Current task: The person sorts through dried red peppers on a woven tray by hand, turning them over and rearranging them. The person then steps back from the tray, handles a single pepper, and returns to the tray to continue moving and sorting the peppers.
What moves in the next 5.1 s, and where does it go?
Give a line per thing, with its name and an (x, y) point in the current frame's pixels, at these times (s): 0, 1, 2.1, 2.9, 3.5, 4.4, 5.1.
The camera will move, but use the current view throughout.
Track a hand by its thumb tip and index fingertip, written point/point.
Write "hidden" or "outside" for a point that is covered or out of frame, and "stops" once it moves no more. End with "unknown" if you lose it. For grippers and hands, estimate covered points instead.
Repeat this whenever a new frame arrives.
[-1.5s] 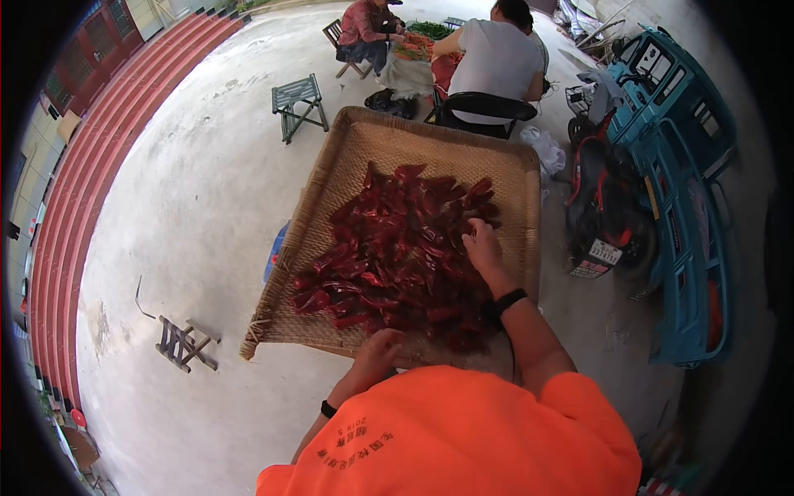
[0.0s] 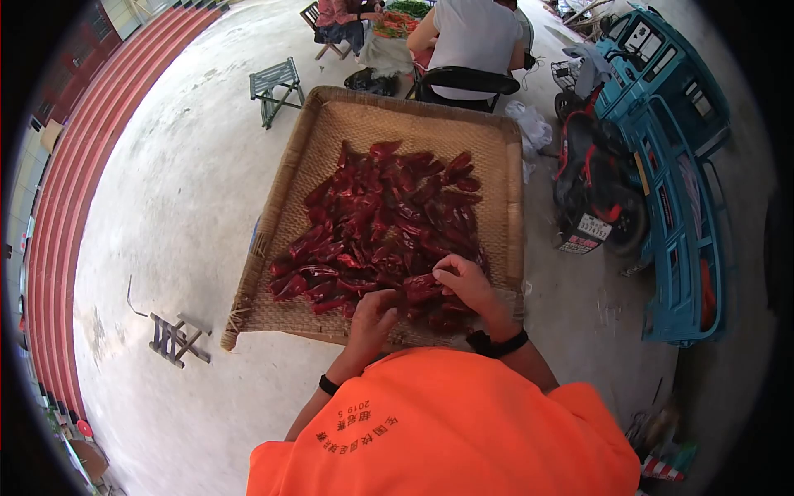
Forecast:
dried red pepper: hidden hidden hidden (395, 336) (425, 293) stops
left hand: (394, 310)/(394, 295) (316, 279)/(315, 268) (320, 198)/(316, 185) (375, 357)/(381, 349) (299, 259)/(308, 243) (311, 238)/(315, 222) (350, 320)/(352, 303)
right hand: (436, 274)/(435, 272) (501, 291)/(523, 271) (496, 328)/(510, 317) (401, 364)/(404, 354) (409, 330)/(413, 316) (410, 308)/(414, 301) (398, 317)/(398, 307)

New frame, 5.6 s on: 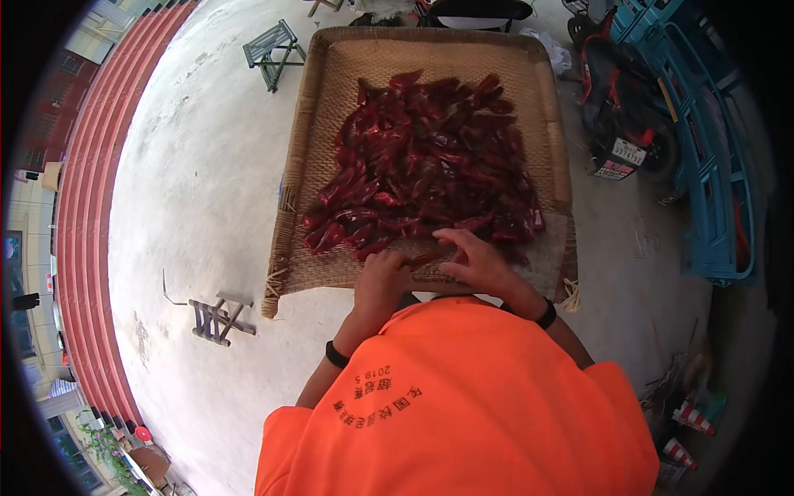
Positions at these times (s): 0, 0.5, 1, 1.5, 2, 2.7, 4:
short dried red pepper: hidden hidden hidden (351, 247) (408, 266) (404, 261) hidden
left hand: (405, 270)/(405, 262) (433, 300)/(429, 274) (389, 266)/(388, 240) (357, 260)/(355, 249) (395, 275)/(394, 262) (363, 261)/(353, 244) (422, 242)/(427, 226)
right hand: (445, 264)/(440, 244) (445, 282)/(441, 275) (455, 281)/(451, 275) (450, 286)/(447, 279) (419, 269)/(416, 257) (434, 269)/(432, 265) (458, 273)/(456, 268)

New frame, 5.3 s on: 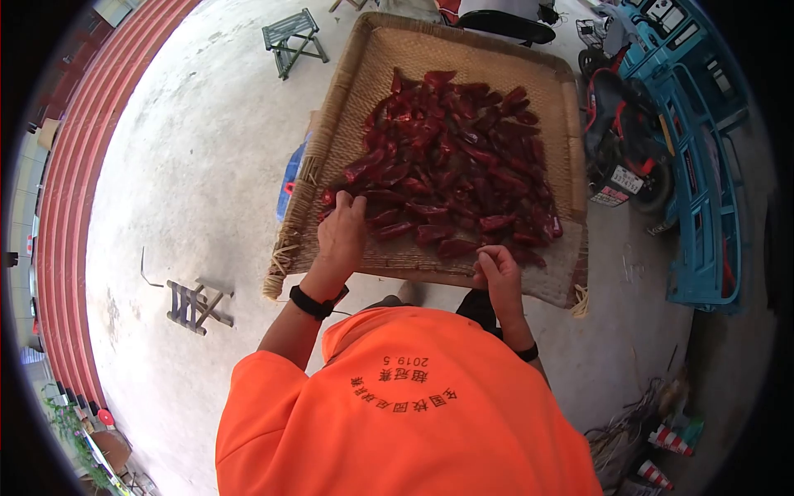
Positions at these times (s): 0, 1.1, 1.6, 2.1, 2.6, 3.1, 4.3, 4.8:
broad dried red pepper: (335, 208) (410, 250) (431, 234) stops
slender dried red pepper: hidden hidden hidden (340, 212) (332, 208) (412, 265) hidden hidden
left hand: (359, 220)/(363, 203) (408, 260)/(401, 242) (355, 235)/(344, 222) (331, 226)/(323, 210) (318, 228)/(312, 212) (393, 282)/(392, 263) (342, 235)/(340, 219) (333, 199)/(328, 186)
right hand: (482, 254)/(479, 252) (422, 266)/(419, 253) (436, 251)/(435, 235) (444, 256)/(441, 244) (451, 263)/(446, 254) (431, 260)/(429, 246) (444, 261)/(439, 251) (448, 266)/(442, 257)

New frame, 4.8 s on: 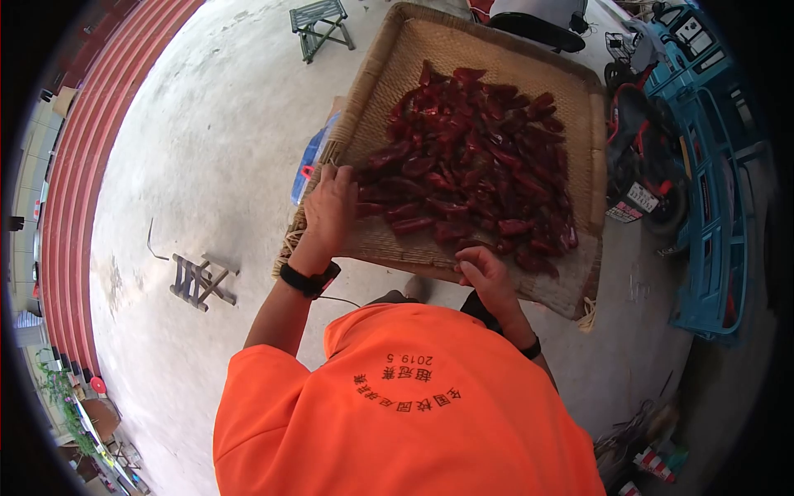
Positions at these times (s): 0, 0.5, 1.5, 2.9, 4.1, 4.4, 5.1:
dark dried red pepper: hidden (355, 180) (437, 261) hidden hidden hidden hidden
left hand: (354, 187)/(349, 172) (340, 191)/(345, 175) (424, 265)/(427, 256) (392, 190)/(400, 177) (434, 263)/(445, 250) (407, 210)/(417, 200) (387, 178)/(387, 162)

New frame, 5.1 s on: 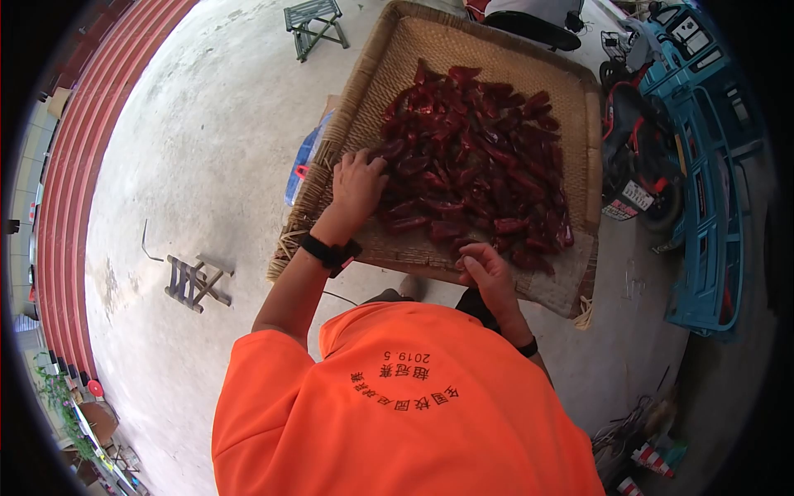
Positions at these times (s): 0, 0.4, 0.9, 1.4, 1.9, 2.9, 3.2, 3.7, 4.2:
large dried red pepper: hidden (374, 153) (460, 251) (453, 258) (372, 171) (363, 159) stops
small dark dried red pepper: hidden hidden hidden hidden hidden hidden (414, 167) (470, 248) (452, 268)
left hand: (382, 178)/(382, 161) (369, 167)/(369, 148) (430, 261)/(449, 248) (443, 273)/(447, 235) (374, 185)/(365, 163) (402, 166)/(402, 159) (406, 174)/(407, 160) (454, 259)/(457, 245) (441, 281)/(447, 260)
right hand: (467, 259)/(462, 252) (467, 260)/(462, 252) (483, 253)/(486, 228) (472, 260)/(466, 259) (479, 260)/(473, 251) (479, 263)/(473, 257) (478, 266)/(471, 259) (479, 262)/(479, 248) (462, 271)/(461, 267)

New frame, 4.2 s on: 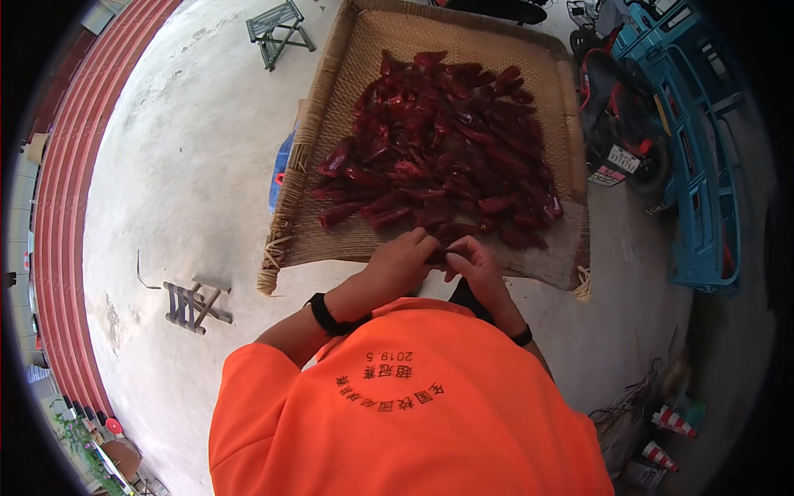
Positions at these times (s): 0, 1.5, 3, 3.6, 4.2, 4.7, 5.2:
small dark dried red pepper: (440, 254) (413, 236) (461, 239) (473, 239) hidden hidden hidden
left hand: (431, 269)/(434, 247) (397, 252)/(400, 231) (467, 243)/(472, 228) (456, 246)/(467, 232) (482, 242)/(489, 218) (481, 248)/(487, 235) (479, 252)/(487, 241)
right hand: (450, 256)/(449, 252) (462, 250)/(462, 239) (460, 252)/(467, 232) (488, 242)/(490, 237) (538, 241)/(541, 233) (530, 250)/(536, 235) (537, 248)/(536, 238)

